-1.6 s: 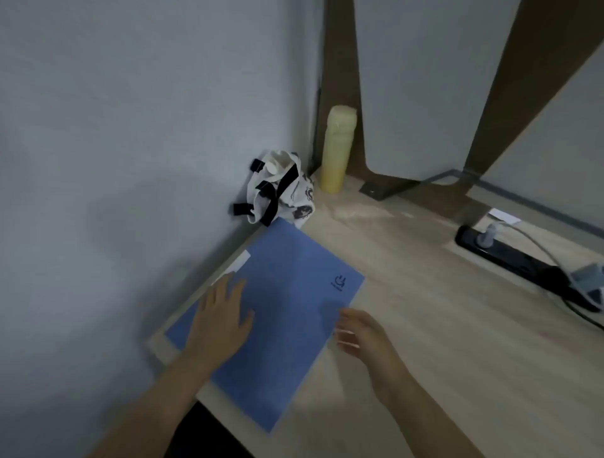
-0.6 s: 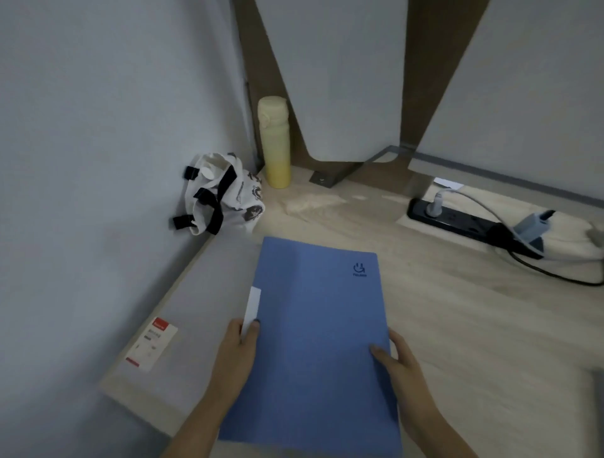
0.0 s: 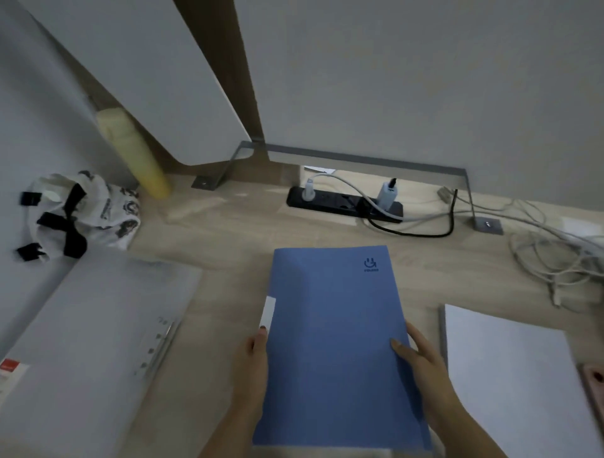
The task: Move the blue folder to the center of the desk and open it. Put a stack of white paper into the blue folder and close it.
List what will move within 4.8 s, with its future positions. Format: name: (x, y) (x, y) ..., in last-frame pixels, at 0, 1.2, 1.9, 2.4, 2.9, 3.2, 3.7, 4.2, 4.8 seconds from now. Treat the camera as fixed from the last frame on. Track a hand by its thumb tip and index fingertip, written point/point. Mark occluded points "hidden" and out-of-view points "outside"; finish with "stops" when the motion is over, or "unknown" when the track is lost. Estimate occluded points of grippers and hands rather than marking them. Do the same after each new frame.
blue folder: (338, 340) (357, 364) (318, 359) (266, 355) (281, 360) (288, 358) (300, 357) stops
left hand: (257, 328)/(271, 335) (316, 350)/(302, 331) unknown
right hand: (391, 340)/(387, 315) (418, 355)/(401, 353) (271, 344)/(281, 319) (250, 378)/(287, 336) (274, 373)/(286, 379) (365, 380)/(398, 360) (379, 394)/(408, 370) stops

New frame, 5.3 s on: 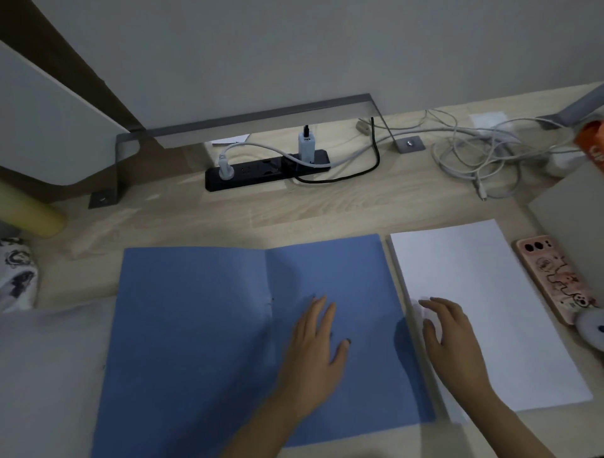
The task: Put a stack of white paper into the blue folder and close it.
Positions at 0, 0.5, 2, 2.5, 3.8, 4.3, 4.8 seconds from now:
stack of white paper: (481, 314) (481, 314) (489, 314) (491, 313) (492, 312) (454, 304) (359, 317)
left hand: (350, 330)/(334, 297) (420, 299)/(424, 300) (430, 345)/(417, 303) (430, 342)/(414, 303) (436, 303)/(435, 307) (410, 293)/(412, 274) (306, 306)/(291, 293)
right hand: (424, 319)/(419, 300) (447, 316)/(439, 298) (420, 325)/(439, 292) (425, 320)/(438, 292) (436, 327)/(438, 296) (487, 279)/(502, 256) (394, 292)/(387, 286)

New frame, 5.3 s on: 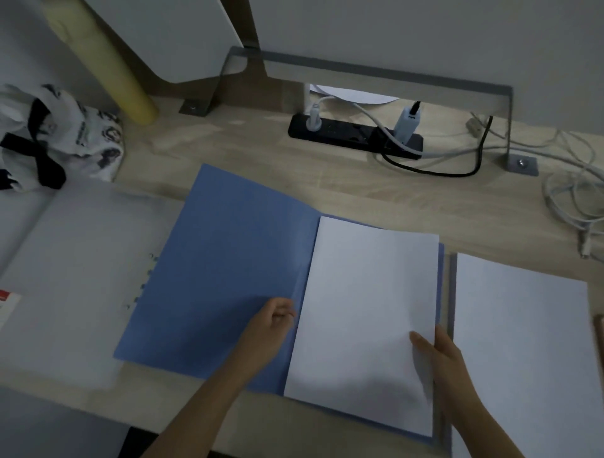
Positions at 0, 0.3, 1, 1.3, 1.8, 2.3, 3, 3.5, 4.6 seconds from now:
blue folder: (278, 297) (278, 297) (284, 292) (286, 291) (295, 290) (372, 327) (348, 325) (345, 337) (348, 334)
white label strip: hidden hidden hidden hidden hidden (239, 367) (239, 367) (239, 367) (232, 312)
left hand: (289, 312)/(298, 304) (267, 338)/(280, 346) (264, 384)/(264, 378) (279, 379)/(272, 377) (281, 379)/(285, 383) (320, 378)/(298, 329) (284, 342)/(291, 329) (285, 310)/(289, 320) (291, 282)/(273, 286)
right hand: (412, 331)/(410, 318) (413, 333)/(414, 319) (408, 333)/(410, 319) (408, 333)/(409, 318) (408, 331)/(406, 316) (442, 321)/(405, 323) (392, 338)/(394, 321) (393, 345)/(393, 324) (395, 345)/(395, 323)

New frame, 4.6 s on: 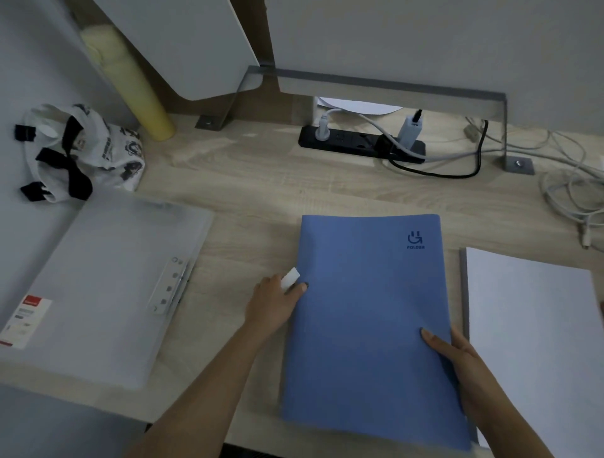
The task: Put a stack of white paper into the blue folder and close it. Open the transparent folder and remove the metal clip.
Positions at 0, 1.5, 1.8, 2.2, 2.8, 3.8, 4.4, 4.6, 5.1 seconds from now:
blue folder: (373, 321) (231, 260) stops
transparent folder with metal clips: (106, 281) (106, 281) (118, 291) (114, 290) (306, 268) (297, 262) (272, 278) (280, 277) (284, 275)
left hand: (310, 279)/(292, 286) (155, 250)/(135, 227) (96, 259)/(47, 252) (60, 237)/(64, 273) (251, 229)/(254, 246) (291, 210)/(303, 217) (158, 240)/(171, 241) (161, 266)/(172, 265) (165, 272)/(174, 273)
right hand: (416, 331)/(414, 312) (266, 269)/(263, 259) (178, 297)/(173, 287) (175, 289)/(177, 262) (366, 282)/(380, 256) (312, 227)/(304, 207) (256, 296)/(293, 247) (255, 307)/(296, 252) (258, 304)/(291, 253)

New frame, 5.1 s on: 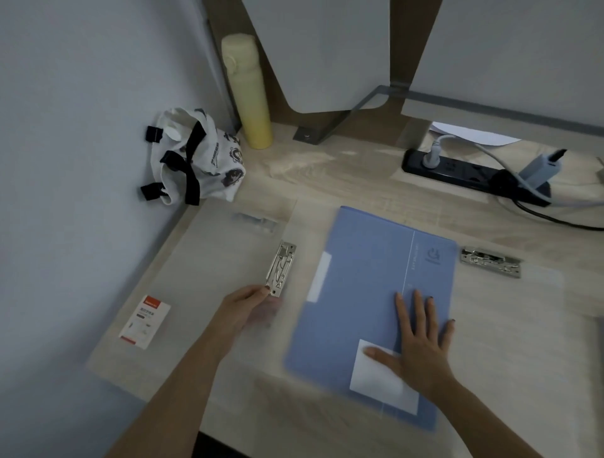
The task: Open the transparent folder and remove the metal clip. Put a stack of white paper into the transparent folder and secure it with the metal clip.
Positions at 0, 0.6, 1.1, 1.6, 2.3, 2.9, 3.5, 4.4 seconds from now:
left hand: (267, 291)/(275, 294) (293, 253)/(297, 250) (277, 258)/(283, 258) (281, 239)/(277, 233) (435, 281)/(420, 257) (438, 281)/(424, 252) (437, 279)/(423, 252) (585, 380)/(584, 358)
right hand: (370, 347)/(402, 293) (368, 342)/(401, 291) (367, 345)/(400, 291) (368, 336)/(399, 297) (460, 263)/(476, 242) (469, 266)/(470, 253) (506, 246)/(506, 249) outside

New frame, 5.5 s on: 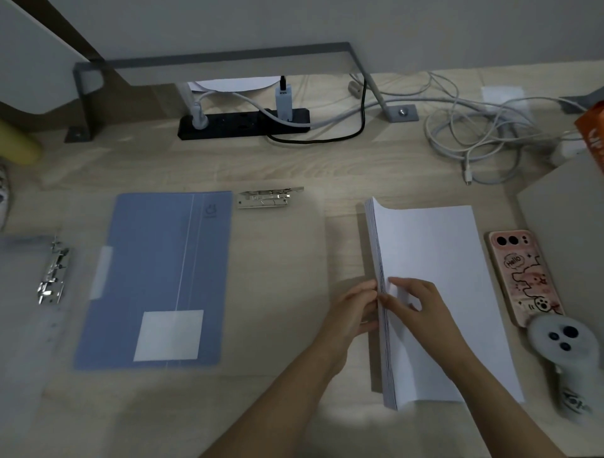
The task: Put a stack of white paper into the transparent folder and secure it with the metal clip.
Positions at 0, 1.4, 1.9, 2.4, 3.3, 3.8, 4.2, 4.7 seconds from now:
stack of white paper: (444, 300) (443, 302) (447, 302) (435, 303) (297, 295) (295, 290) (292, 288) (289, 289)
left hand: (376, 291)/(397, 283) (373, 297)/(371, 279) (371, 297)/(373, 282) (374, 288)/(371, 278) (212, 278)/(211, 285) (200, 266)/(200, 273) (193, 265)/(195, 272) (194, 268)/(195, 274)
right hand: (381, 296)/(386, 275) (372, 298)/(386, 278) (379, 295)/(388, 278) (410, 290)/(403, 276) (315, 274)/(307, 279) (307, 268)/(302, 273) (305, 261)/(303, 262) (305, 261)/(308, 263)

